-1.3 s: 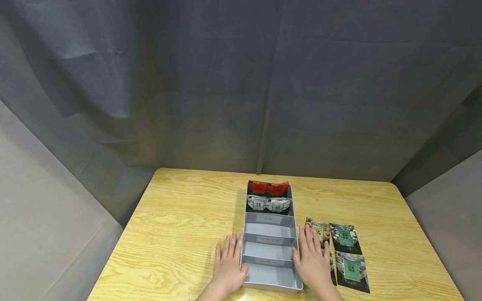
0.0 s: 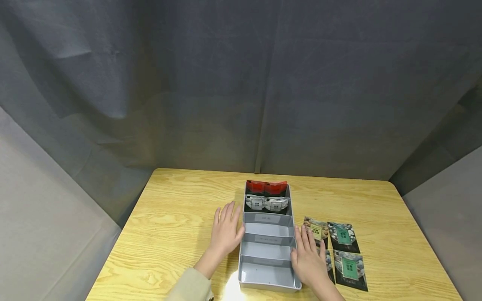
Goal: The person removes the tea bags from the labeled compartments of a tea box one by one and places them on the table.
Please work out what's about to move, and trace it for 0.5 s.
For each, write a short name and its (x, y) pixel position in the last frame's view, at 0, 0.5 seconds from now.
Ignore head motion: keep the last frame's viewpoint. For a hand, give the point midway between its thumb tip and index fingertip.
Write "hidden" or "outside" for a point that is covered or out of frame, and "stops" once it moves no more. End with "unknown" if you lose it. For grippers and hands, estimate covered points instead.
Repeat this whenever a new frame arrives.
left hand: (249, 212) (254, 195)

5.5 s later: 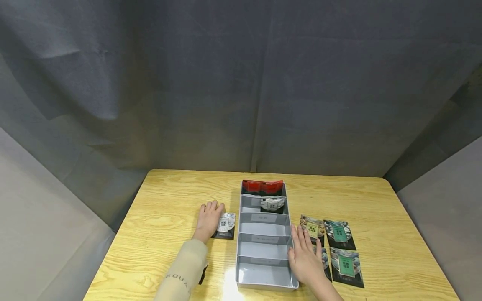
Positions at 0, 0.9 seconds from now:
left hand: (229, 208) (261, 191)

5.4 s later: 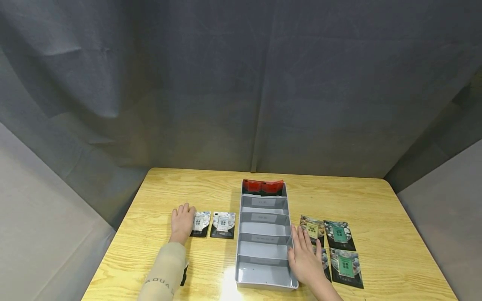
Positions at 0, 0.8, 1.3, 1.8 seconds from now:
left hand: (200, 211) (204, 203) (223, 189) (244, 181)

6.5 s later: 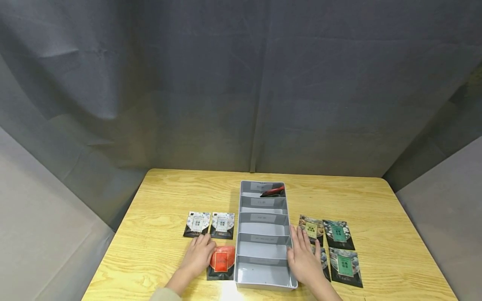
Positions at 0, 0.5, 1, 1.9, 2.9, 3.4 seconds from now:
left hand: (224, 246) (224, 242) (221, 241) (220, 239) (226, 216) (247, 191)

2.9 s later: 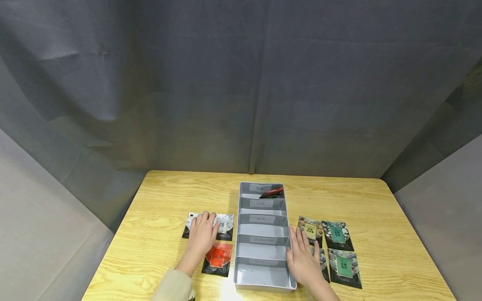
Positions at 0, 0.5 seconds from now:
left hand: (225, 217) (246, 192)

